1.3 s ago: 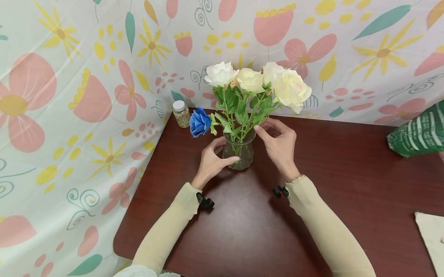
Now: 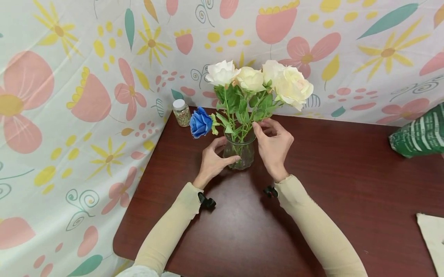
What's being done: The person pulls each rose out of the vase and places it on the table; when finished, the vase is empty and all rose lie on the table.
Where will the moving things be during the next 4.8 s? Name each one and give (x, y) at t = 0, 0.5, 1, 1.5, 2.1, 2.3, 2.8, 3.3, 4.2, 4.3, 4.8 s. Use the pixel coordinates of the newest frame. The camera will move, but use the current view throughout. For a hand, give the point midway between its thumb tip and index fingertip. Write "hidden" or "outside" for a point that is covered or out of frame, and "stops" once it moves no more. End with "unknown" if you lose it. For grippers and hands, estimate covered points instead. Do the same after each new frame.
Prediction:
large cream rose: (273, 106) (274, 105) (286, 100) (297, 96) (323, 91) (335, 89) (392, 88) (401, 109) (379, 136) (374, 143) (365, 158)
right hand: (264, 121) (264, 120) (275, 111) (287, 106) (314, 93) (324, 91) (370, 89) (379, 111) (379, 140) (378, 143) (370, 161)

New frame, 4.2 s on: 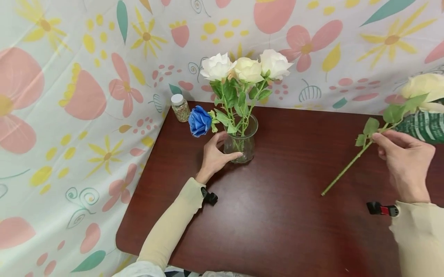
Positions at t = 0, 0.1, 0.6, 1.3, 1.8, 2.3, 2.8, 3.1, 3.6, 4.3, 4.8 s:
large cream rose: (380, 132) (373, 139) (364, 154) (366, 158) (363, 159) (355, 159) stops
right hand: (381, 132) (379, 136) (372, 153) (374, 158) (375, 159) (376, 152) (332, 134) (300, 124) (267, 110) (256, 109) (260, 103)

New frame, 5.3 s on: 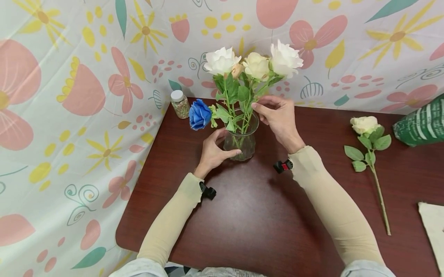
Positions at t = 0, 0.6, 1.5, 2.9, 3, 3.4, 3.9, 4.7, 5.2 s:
white rose: (266, 86) (269, 87) (273, 87) (337, 65) (347, 61) (384, 64) (396, 86) (359, 134) (349, 151)
right hand: (261, 103) (262, 101) (269, 100) (335, 65) (341, 64) (381, 65) (396, 86) (361, 133) (353, 150)

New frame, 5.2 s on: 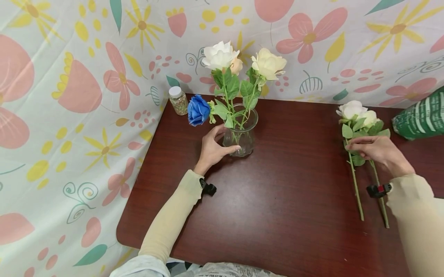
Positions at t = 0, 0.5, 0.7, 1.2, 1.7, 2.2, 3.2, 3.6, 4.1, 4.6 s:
right hand: (353, 145) (350, 149) (349, 150) (354, 148) (344, 130) (311, 116) (260, 97) (257, 94) (257, 94) (262, 90)

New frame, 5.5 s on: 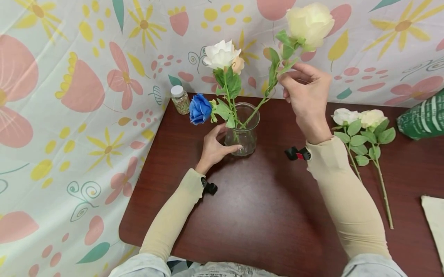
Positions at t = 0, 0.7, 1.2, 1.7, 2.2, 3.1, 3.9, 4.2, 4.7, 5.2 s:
pale yellow rose: (277, 78) (303, 71) (326, 66) (357, 61) (360, 79) (340, 120) (338, 142) (338, 144) (338, 147) (335, 147)
right hand: (289, 71) (317, 64) (340, 56) (368, 49) (369, 65) (350, 108) (343, 126) (342, 128) (343, 132) (344, 132)

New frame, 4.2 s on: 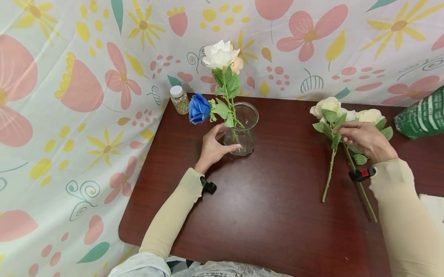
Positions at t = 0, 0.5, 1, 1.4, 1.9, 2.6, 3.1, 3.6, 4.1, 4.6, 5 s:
right hand: (341, 128) (341, 131) (343, 132) (340, 133) (339, 123) (303, 117) (272, 110) (246, 104) (234, 99) stops

